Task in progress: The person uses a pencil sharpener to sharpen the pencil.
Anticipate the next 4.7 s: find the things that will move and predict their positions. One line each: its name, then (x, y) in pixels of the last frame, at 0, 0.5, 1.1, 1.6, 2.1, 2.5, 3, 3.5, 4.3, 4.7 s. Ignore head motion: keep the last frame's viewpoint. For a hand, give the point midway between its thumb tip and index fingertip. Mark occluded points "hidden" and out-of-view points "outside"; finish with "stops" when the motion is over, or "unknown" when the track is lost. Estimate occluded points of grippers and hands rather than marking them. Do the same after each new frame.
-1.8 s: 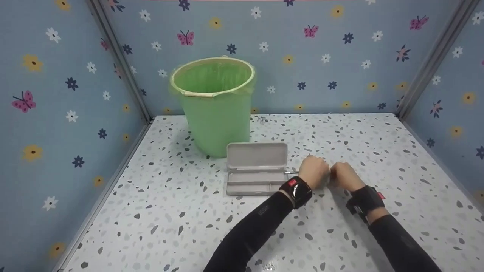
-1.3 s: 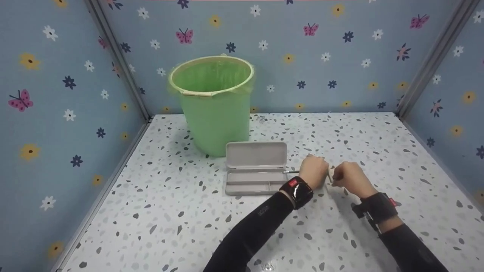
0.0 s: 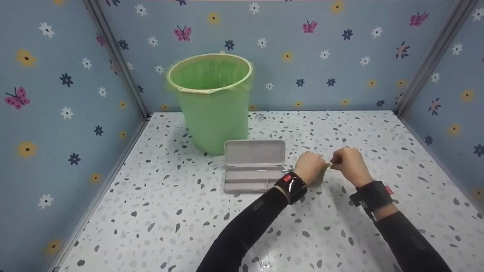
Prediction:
right hand: (327, 161) (326, 160) (321, 161) (322, 178) (324, 178) (326, 169) (324, 154) (322, 162) (324, 177) (325, 169)

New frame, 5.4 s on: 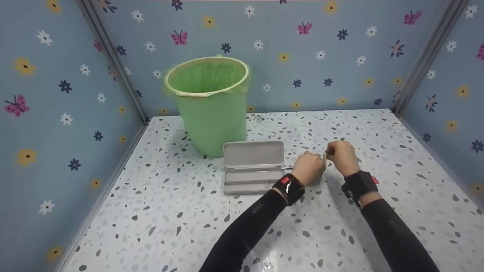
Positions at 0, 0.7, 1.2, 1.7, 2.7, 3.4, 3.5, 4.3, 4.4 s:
right hand: (321, 152) (319, 164) (321, 177) (325, 167) (318, 160) (319, 175) (320, 177) (325, 161) (324, 159)

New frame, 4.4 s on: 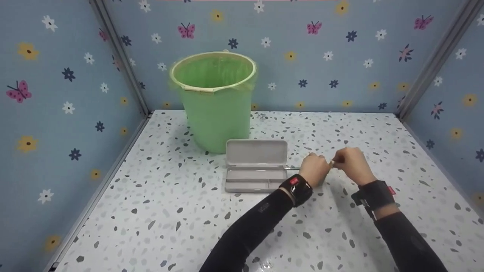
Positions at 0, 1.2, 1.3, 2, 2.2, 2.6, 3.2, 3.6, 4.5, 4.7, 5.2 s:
right hand: (328, 160) (323, 173) (323, 174) (328, 174) (329, 168) (327, 157) (322, 159) (322, 162) (329, 175) (330, 168) (329, 161)

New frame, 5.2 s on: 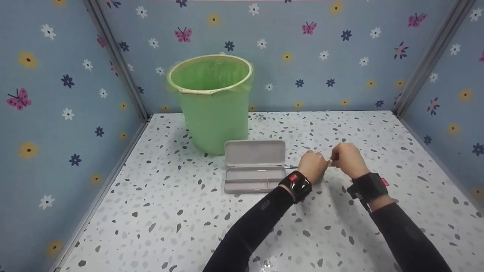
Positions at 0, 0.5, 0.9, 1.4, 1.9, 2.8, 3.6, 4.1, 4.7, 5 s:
right hand: (327, 159) (326, 158) (323, 151) (321, 163) (322, 176) (326, 156) (322, 162) (322, 175) (326, 171) (326, 159)

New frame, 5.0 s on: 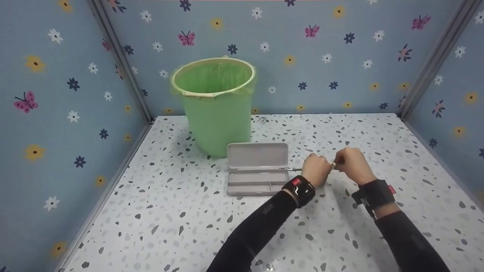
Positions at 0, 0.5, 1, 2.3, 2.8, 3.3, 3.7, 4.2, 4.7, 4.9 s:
right hand: (329, 162) (325, 153) (324, 160) (327, 181) (331, 172) (330, 157) (326, 158) (325, 172) (329, 182) (330, 179)

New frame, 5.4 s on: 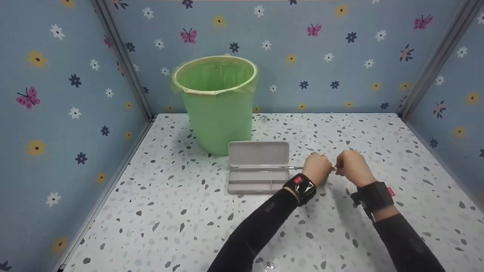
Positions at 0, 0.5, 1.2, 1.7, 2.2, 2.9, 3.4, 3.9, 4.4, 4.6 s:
right hand: (332, 167) (329, 157) (326, 166) (328, 176) (330, 178) (332, 171) (330, 156) (326, 162) (327, 178) (329, 180)

